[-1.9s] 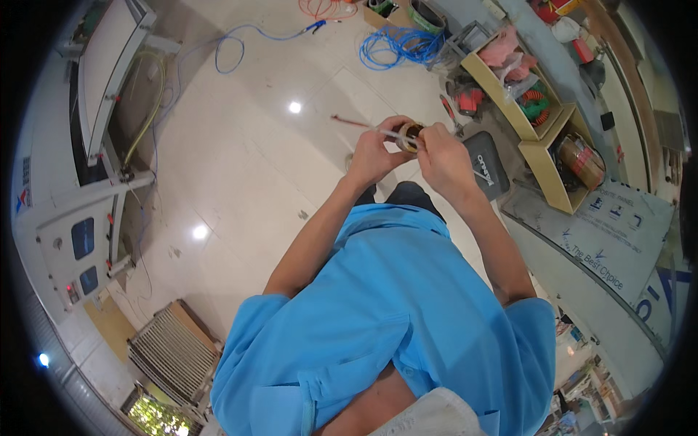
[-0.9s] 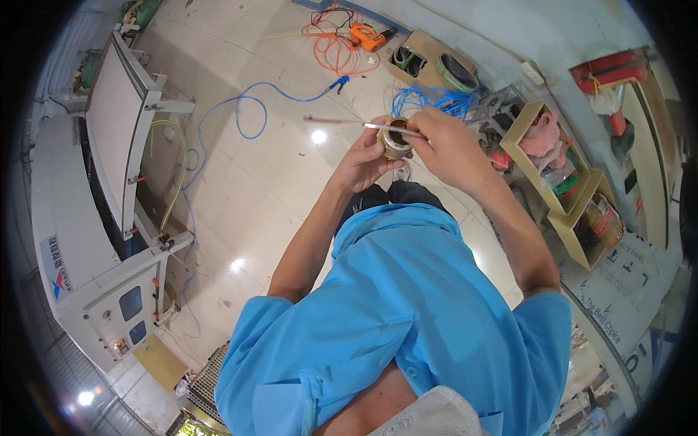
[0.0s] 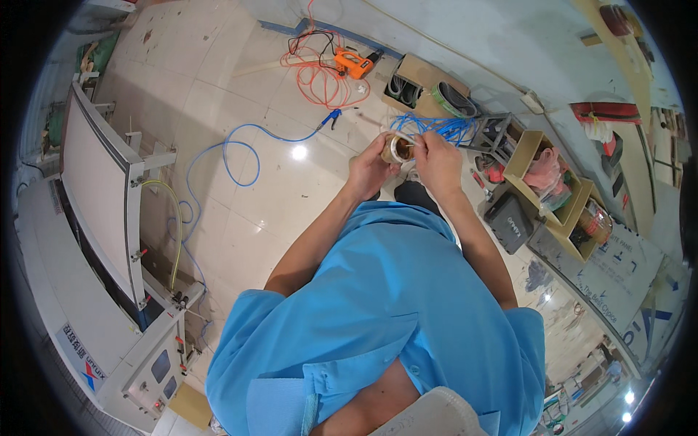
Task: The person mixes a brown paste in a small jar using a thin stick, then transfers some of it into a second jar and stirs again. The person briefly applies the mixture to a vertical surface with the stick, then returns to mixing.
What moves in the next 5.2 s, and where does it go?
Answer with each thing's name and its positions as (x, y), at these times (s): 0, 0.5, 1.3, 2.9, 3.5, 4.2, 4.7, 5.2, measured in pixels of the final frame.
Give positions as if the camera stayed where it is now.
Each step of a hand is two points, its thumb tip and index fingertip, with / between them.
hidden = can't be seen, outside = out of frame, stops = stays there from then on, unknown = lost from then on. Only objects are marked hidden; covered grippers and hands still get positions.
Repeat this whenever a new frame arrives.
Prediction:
small jar of brown paste: (399, 148) (439, 142) (490, 142) (552, 157) (538, 183) (582, 193) (577, 210) (559, 221)
long thin stirring stick: (404, 135) (440, 129) (513, 127) (577, 191) (464, 299) (615, 255) (599, 258) (580, 256)
left hand: (379, 136)/(400, 134) (427, 123)/(443, 129) (485, 121)/(494, 132) (550, 139)/(554, 148) (545, 162)/(547, 183) (587, 169)/(588, 187) (582, 191)/(581, 206) (569, 207)/(563, 222)
right hand: (415, 141)/(422, 144) (454, 143)/(461, 144) (511, 146)/(516, 146) (576, 194)/(573, 194) (476, 290)/(471, 290) (623, 270)/(619, 259) (594, 245)/(599, 239) (581, 249)/(581, 241)

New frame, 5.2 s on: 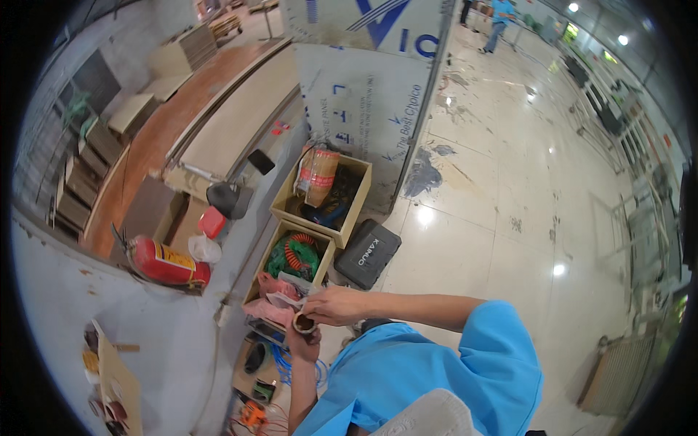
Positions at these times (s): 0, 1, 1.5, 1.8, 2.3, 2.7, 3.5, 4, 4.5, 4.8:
small jar of brown paste: (304, 323) (390, 328) (411, 328) (417, 324) (418, 324) (428, 330) (421, 334) (421, 330) (417, 326) (414, 329)
long thin stirring stick: (325, 302) (429, 305) (452, 304) (465, 295) (502, 292) (505, 313) (504, 334) (501, 316) (499, 319) (479, 323)
left hand: (286, 313)/(305, 315) (374, 314)/(397, 322) (396, 318)/(417, 321) (402, 314)/(419, 313) (402, 317)/(415, 309) (410, 324)/(422, 311) (400, 332)/(413, 319) (402, 330)/(408, 314) (399, 328)/(403, 310) (397, 329)/(398, 311)
right hand: (311, 320)/(305, 316) (418, 325)/(412, 320) (438, 324)/(433, 318) (446, 323)/(439, 318) (456, 321)/(448, 317) (461, 329)/(457, 325) (458, 340)/(454, 338) (457, 330)/(454, 327) (458, 327)/(455, 324) (445, 328)/(441, 322)

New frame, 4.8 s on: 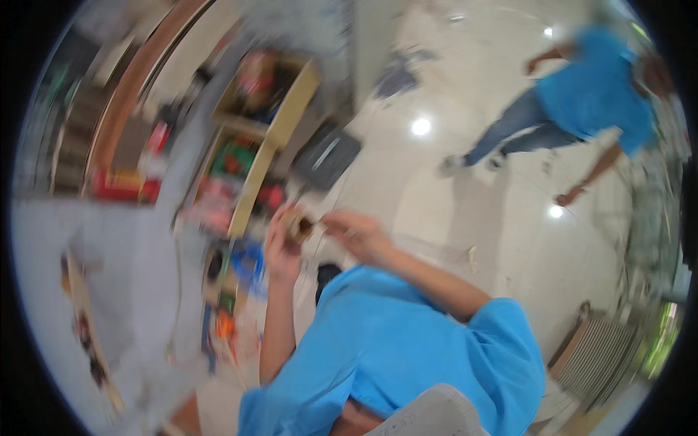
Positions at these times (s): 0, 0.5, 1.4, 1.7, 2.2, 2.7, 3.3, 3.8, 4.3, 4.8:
small jar of brown paste: (300, 228) (307, 216) (295, 212) (278, 211) (263, 213) (269, 213) (276, 208) (267, 207) (248, 209) (247, 204)
long thin stirring stick: (376, 234) (379, 223) (352, 233) (333, 236) (333, 242) (317, 223) (330, 218) (341, 234) (314, 264) (305, 282)
left hand: (276, 224)/(286, 205) (283, 218)/(294, 199) (273, 209)/(289, 194) (257, 206)/(277, 192) (237, 202)/(267, 193) (246, 202)/(272, 195) (254, 197)/(279, 194) (243, 193)/(270, 189) (220, 195)/(252, 190) (220, 193)/(249, 188)
right hand: (328, 231)/(321, 223) (332, 222)/(328, 214) (310, 218)/(307, 210) (291, 219)/(290, 211) (272, 228)/(270, 220) (271, 225)/(271, 217) (279, 220)/(280, 213) (276, 220)/(274, 210) (257, 233)/(253, 227) (258, 236)/(249, 228)

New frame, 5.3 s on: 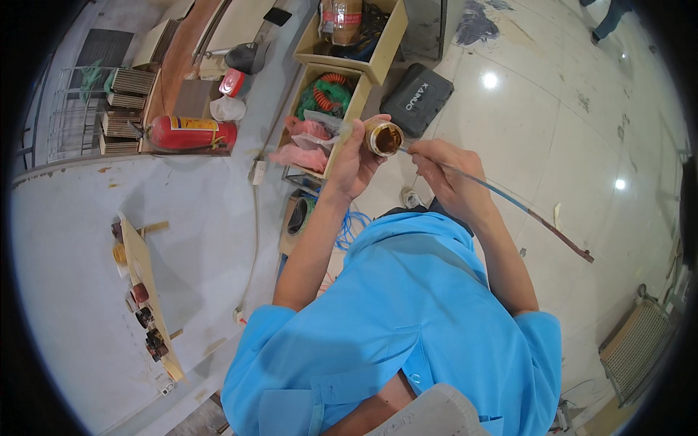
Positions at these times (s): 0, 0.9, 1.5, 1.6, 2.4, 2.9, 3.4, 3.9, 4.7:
small jar of brown paste: (384, 138) (325, 138) (315, 142) (314, 145) (334, 149) (356, 132) (370, 125) (364, 150) (360, 154)
long thin stirring stick: (497, 191) (445, 110) (425, 90) (420, 91) (442, 104) (428, 107) (478, 86) (465, 110) (475, 126)
left hand: (352, 118)/(385, 118) (296, 140)/(310, 119) (292, 156)/(291, 136) (292, 159)/(291, 138) (309, 163)/(314, 144) (333, 130)/(346, 115) (340, 117)/(368, 113) (334, 141)/(363, 138) (331, 146)/(365, 144)
right hand: (417, 158)/(411, 148) (362, 130)/(349, 124) (348, 126)/(332, 126) (343, 126)/(327, 127) (363, 139)/(343, 138) (382, 121)/(369, 119) (401, 109)/(391, 108) (393, 136)/(381, 132) (394, 145)/(378, 139)

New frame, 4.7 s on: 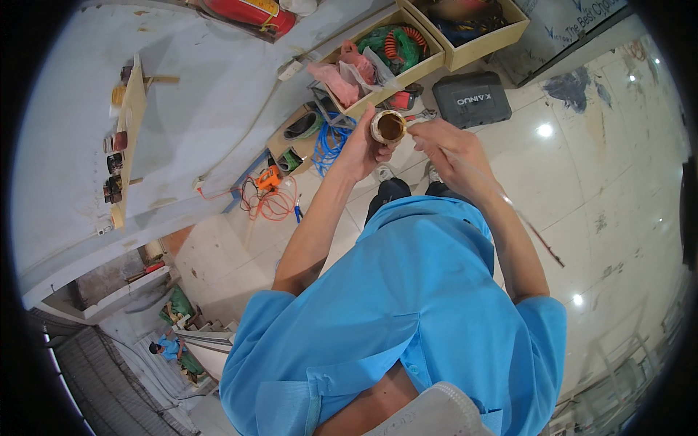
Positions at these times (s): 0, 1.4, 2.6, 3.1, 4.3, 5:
small jar of brown paste: (388, 126) (374, 132) (373, 135) (371, 136) (374, 142) (378, 139)
long thin stirring stick: (497, 191) (486, 188) (479, 163) (478, 165) (474, 125) (477, 135)
left hand: (368, 103)/(399, 121) (350, 106)/(381, 119) (344, 119)/(375, 121) (344, 123)/(375, 133) (350, 121)/(375, 127) (359, 115)/(382, 131)
right hand: (421, 149)/(412, 135) (410, 146)/(402, 136) (402, 139)/(393, 132) (396, 146)/(386, 138) (400, 136)/(394, 133) (409, 138)/(400, 132)

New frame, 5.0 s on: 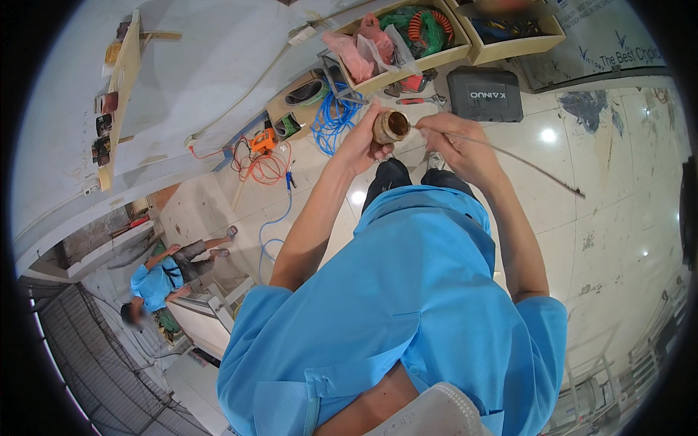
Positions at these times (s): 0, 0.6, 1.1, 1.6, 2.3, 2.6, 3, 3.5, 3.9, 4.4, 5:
small jar of brown paste: (390, 126) (388, 122) (389, 121) (385, 114) (378, 125) (376, 135) (381, 129) (387, 127) (390, 127) (381, 119) (374, 113)
long thin stirring stick: (498, 149) (489, 154) (492, 149) (484, 170) (481, 170) (486, 162) (474, 175) (489, 141) (484, 146) (476, 180) (477, 182)
left hand: (374, 98)/(395, 119) (370, 100)/(389, 107) (372, 95)/(394, 110) (370, 101)/(388, 102) (372, 104)/(390, 115) (380, 110)/(395, 130) (377, 109)/(392, 129) (379, 104)/(394, 117) (378, 103)/(395, 116) (367, 100)/(384, 104) (353, 99)/(377, 91)
right hand: (427, 136)/(418, 127) (420, 133)/(414, 124) (421, 126)/(414, 118) (419, 132)/(409, 119) (417, 147)/(403, 134) (416, 156)/(400, 144) (425, 146)/(406, 135) (414, 133)/(405, 128) (417, 138)/(409, 129) (408, 143)/(397, 130) (411, 145)/(398, 132)

